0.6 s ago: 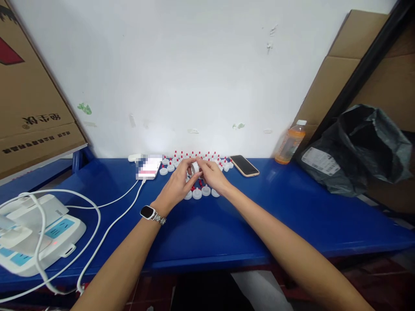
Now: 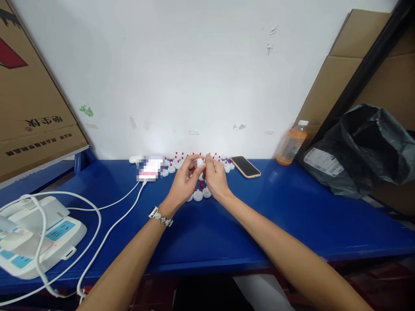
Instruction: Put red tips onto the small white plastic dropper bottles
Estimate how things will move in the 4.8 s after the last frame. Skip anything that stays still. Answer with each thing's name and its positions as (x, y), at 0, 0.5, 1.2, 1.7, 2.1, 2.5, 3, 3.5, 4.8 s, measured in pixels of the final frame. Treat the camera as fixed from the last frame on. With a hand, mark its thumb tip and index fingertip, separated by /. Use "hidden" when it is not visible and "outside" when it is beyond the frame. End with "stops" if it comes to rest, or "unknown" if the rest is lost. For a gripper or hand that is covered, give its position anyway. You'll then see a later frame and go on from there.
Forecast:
white plastic dropper cap: (200, 162) (179, 160) (187, 162) (180, 166) hidden hidden hidden hidden hidden
white plastic dropper cap: hidden hidden hidden hidden (184, 166) (189, 164) (197, 166) (199, 166) (185, 163)
left hand: (204, 165)/(204, 159) (178, 153)/(184, 159) (187, 169)/(184, 161) (176, 175)/(180, 173) (178, 174)/(179, 167) (193, 171)/(191, 159) (201, 173)/(200, 162) (203, 171)/(203, 161) (189, 168)/(184, 160)
right hand: (207, 154)/(206, 171) (214, 152)/(217, 169) (190, 160)/(193, 162) (181, 168)/(181, 170) (185, 160)/(186, 162) (195, 159)/(197, 165) (199, 156)/(205, 174) (202, 157)/(204, 174) (186, 161)/(190, 163)

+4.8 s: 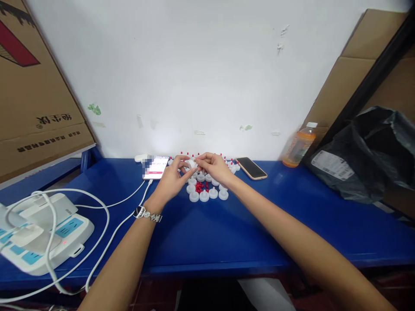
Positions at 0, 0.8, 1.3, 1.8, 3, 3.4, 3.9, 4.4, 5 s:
white plastic dropper cap: hidden (184, 165) (185, 161) (203, 165) (193, 164) (195, 168) (187, 161) hidden hidden
white plastic dropper cap: hidden hidden hidden hidden hidden hidden hidden (177, 168) (196, 165)
left hand: (196, 168)/(191, 160) (184, 178)/(185, 177) (185, 172)/(181, 165) (206, 173)/(205, 162) (196, 168)/(194, 161) (199, 174)/(197, 166) (186, 178)/(186, 178) (169, 172)/(170, 173) (198, 170)/(195, 162)
right hand: (193, 161)/(197, 163) (190, 163)/(189, 163) (187, 156)/(188, 158) unknown

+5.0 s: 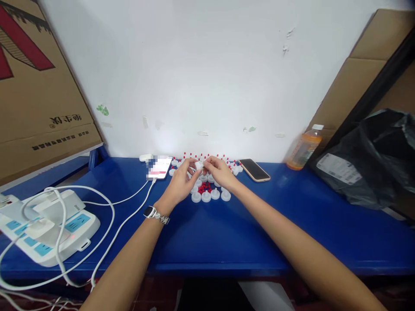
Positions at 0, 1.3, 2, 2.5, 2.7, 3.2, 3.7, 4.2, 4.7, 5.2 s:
white plastic dropper cap: (199, 165) (189, 177) (183, 185) (190, 187) (190, 187) (190, 187) hidden hidden hidden hidden
white plastic dropper cap: hidden hidden hidden hidden (180, 167) (182, 165) (206, 170) (195, 164) (186, 170) (189, 181)
left hand: (201, 171)/(198, 162) (193, 182)/(189, 176) (187, 190)/(185, 185) (185, 189)/(182, 185) (176, 189)/(171, 187) (184, 172)/(175, 166) (210, 176)/(209, 164) (198, 163)/(200, 162) (192, 173)/(188, 167) (188, 186)/(186, 183)
right hand: (202, 161)/(205, 168) (207, 174)/(207, 180) (189, 171)/(193, 173) (190, 168)/(193, 170) (179, 169)/(180, 167) (186, 163)/(187, 164) (211, 160)/(214, 177) (224, 154)/(225, 173) (209, 174)/(210, 179) (205, 177)/(207, 184)

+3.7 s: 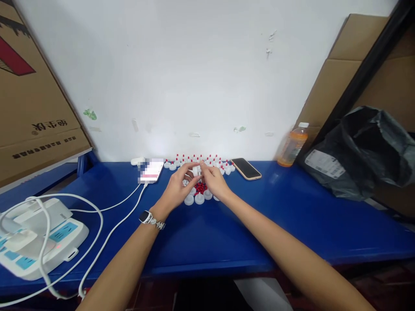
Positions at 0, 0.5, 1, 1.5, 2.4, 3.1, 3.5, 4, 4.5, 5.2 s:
white plastic dropper cap: (196, 171) (184, 166) (177, 172) (180, 184) hidden hidden hidden hidden hidden hidden
white plastic dropper cap: hidden hidden hidden hidden (167, 166) (197, 169) (198, 170) (195, 167) (180, 174) (179, 182)
left hand: (200, 177)/(200, 165) (187, 165)/(190, 164) (183, 175)/(179, 170) (180, 188)/(178, 186) (174, 179)/(173, 182) (201, 176)/(202, 165) (201, 177)/(202, 163) (195, 167)/(194, 164) (182, 175)/(179, 175) (181, 180)/(178, 179)
right hand: (200, 161)/(205, 178) (213, 155)/(215, 174) (201, 176)/(202, 180) (197, 179)/(199, 185) (170, 162)/(173, 163) (201, 163)/(206, 177) (202, 160)/(207, 177) (207, 157)/(210, 174) (204, 176)/(205, 181) (190, 162)/(191, 163)

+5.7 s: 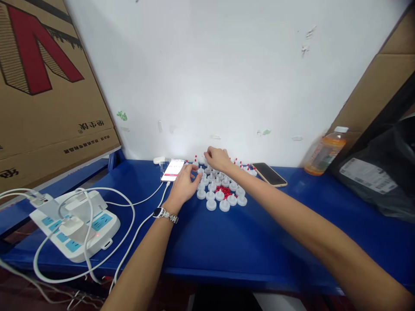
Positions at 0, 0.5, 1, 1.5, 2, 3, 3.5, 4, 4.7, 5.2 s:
white plastic dropper cap: (207, 162) (223, 172) (218, 170) (205, 172) (200, 179) hidden hidden hidden hidden hidden
white plastic dropper cap: hidden hidden hidden hidden (197, 164) (200, 159) (222, 174) (225, 172) (197, 171) (196, 179)
left hand: (202, 174)/(199, 170) (227, 179)/(227, 166) (220, 170)/(218, 168) (210, 174)/(205, 169) (201, 179)/(200, 179) (202, 173)/(200, 167) (228, 181)/(226, 171) (226, 178)/(229, 168) (200, 173)/(199, 169) (198, 180)/(198, 177)
right hand: (206, 154)/(207, 158) (228, 166)/(232, 181) (239, 162)/(241, 178) (228, 180)/(226, 186) (224, 183)/(224, 190) (203, 155)/(206, 160) (227, 166)/(228, 180) (230, 162)/(233, 177) (225, 182)/(225, 186) (217, 172)/(218, 178)

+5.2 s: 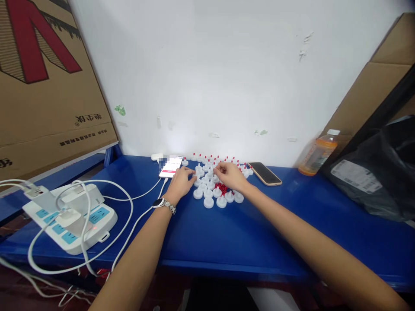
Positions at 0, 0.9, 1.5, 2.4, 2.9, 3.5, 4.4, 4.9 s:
white plastic dropper cap: hidden (199, 159) (219, 172) (222, 172) (204, 160) (232, 176) (234, 171) hidden
left hand: (196, 177)/(196, 174) (196, 175)/(194, 176) (195, 177)/(199, 177) (226, 177)/(226, 167) (210, 161)/(210, 161) (234, 182)/(230, 174) (231, 174)/(231, 177) (233, 174)/(231, 162)
right hand: (215, 169)/(216, 175) (201, 155)/(200, 157) (222, 168)/(222, 171) (228, 163)/(231, 179) (235, 160)/(240, 175) (238, 174)/(240, 174) (234, 167)/(235, 165) (233, 162)/(235, 167)

